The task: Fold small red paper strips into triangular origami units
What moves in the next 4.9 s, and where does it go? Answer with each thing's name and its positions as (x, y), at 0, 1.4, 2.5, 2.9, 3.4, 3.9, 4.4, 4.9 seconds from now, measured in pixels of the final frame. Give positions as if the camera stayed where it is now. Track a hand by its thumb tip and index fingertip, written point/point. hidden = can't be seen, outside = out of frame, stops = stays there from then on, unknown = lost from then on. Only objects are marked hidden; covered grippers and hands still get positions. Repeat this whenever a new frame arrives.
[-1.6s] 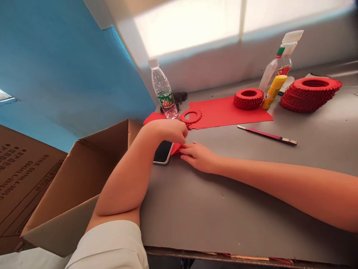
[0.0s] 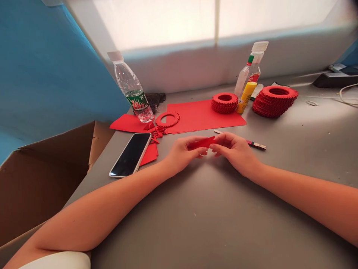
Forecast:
small red paper strip: (202, 143) (207, 144) (208, 144) (208, 144) (208, 146) (206, 146) (207, 137) (206, 140)
left hand: (210, 151)/(210, 139) (208, 148)/(209, 144) (209, 148)/(209, 145) (209, 148)/(210, 144) (208, 149)/(210, 145) (208, 151)/(208, 135) (200, 140)/(195, 127) (205, 142)/(196, 125)
right hand: (212, 145)/(212, 143) (213, 143)/(211, 146) (213, 143)/(212, 147) (214, 143)/(213, 148) (210, 151)/(209, 154) (209, 148)/(213, 156) (213, 141)/(218, 149) (210, 146)/(216, 154)

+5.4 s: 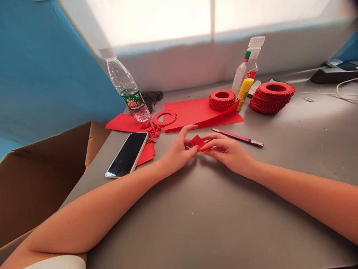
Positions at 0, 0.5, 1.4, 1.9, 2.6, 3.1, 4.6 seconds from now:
small red paper strip: (199, 143) (207, 146) (206, 150) (205, 147) (206, 145) (206, 148) (204, 152)
left hand: (200, 148)/(199, 128) (204, 152)/(204, 131) (204, 148)/(205, 133) (205, 152)/(206, 135) (207, 147)/(206, 138) (204, 149)/(205, 135) (200, 152)/(201, 153)
right hand: (208, 152)/(201, 152) (208, 148)/(209, 144) (209, 146)/(204, 148) (209, 145)/(205, 149) (210, 144)/(211, 149) (210, 146)/(209, 152) (210, 152)/(205, 154)

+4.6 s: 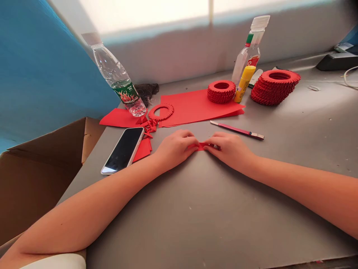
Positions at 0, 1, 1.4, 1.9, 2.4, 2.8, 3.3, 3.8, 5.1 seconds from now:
right hand: (208, 146)/(203, 148) (207, 153)/(199, 151) (206, 152)/(199, 151) (207, 153)/(199, 153) (207, 154)/(201, 154) (208, 153)/(202, 154) (208, 154)/(203, 155) (220, 146)/(211, 152) (209, 148)/(204, 150)

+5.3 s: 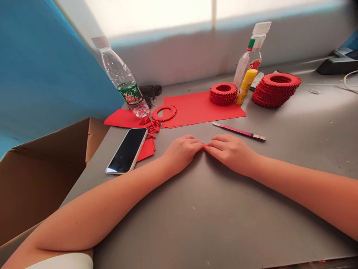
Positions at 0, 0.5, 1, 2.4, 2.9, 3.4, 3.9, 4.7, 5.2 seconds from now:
left hand: (201, 147)/(205, 149) (198, 146)/(201, 148) (199, 149)/(203, 148) (202, 148)/(199, 148) (206, 154)/(207, 154) (205, 156)/(207, 155) (200, 154)/(202, 156) (200, 155)/(203, 157) (202, 152)/(196, 156)
right hand: (213, 150)/(209, 153) (212, 150)/(210, 155) (215, 151)/(211, 154) (208, 151)/(207, 150) (208, 151)/(207, 149) (209, 151)/(207, 148) (208, 152)/(209, 150) (208, 151)/(208, 150) (208, 160)/(209, 152)

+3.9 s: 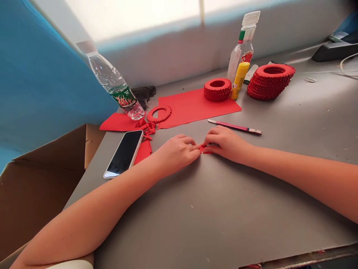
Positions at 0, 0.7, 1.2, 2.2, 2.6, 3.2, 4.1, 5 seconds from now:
small red paper strip: (201, 149) (202, 149) (204, 150) (197, 139) (198, 141) (200, 139) stops
left hand: (195, 153)/(198, 155) (196, 154)/(199, 155) (196, 150)/(191, 155) (203, 143)/(201, 125) (203, 144)/(202, 125) (204, 143)/(199, 120) (202, 139)/(200, 136) (205, 142)/(198, 124)
right hand: (204, 150)/(205, 148) (204, 149)/(204, 148) (204, 158)/(205, 149) (204, 139)/(205, 144) (204, 140)/(202, 145) (205, 139)/(203, 142) (208, 132)/(206, 137) (207, 134)/(205, 137)

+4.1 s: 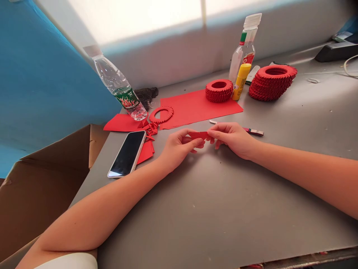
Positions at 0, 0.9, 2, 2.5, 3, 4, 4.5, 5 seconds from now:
small red paper strip: (200, 136) (199, 138) (199, 141) (200, 141) (203, 147) (205, 150) stops
left hand: (204, 140)/(202, 136) (206, 142)/(200, 125) (203, 142)/(203, 128) (203, 144)/(202, 127) (208, 149)/(207, 130) (203, 144)/(205, 124) (200, 148)/(206, 125) (206, 150)/(205, 128)
right hand: (209, 132)/(208, 138) (209, 135)/(207, 138) (205, 146)/(209, 142) (205, 151)/(208, 144) (205, 142)/(204, 143) (207, 145)/(204, 148) (205, 144)/(205, 146) (206, 148)/(206, 150)

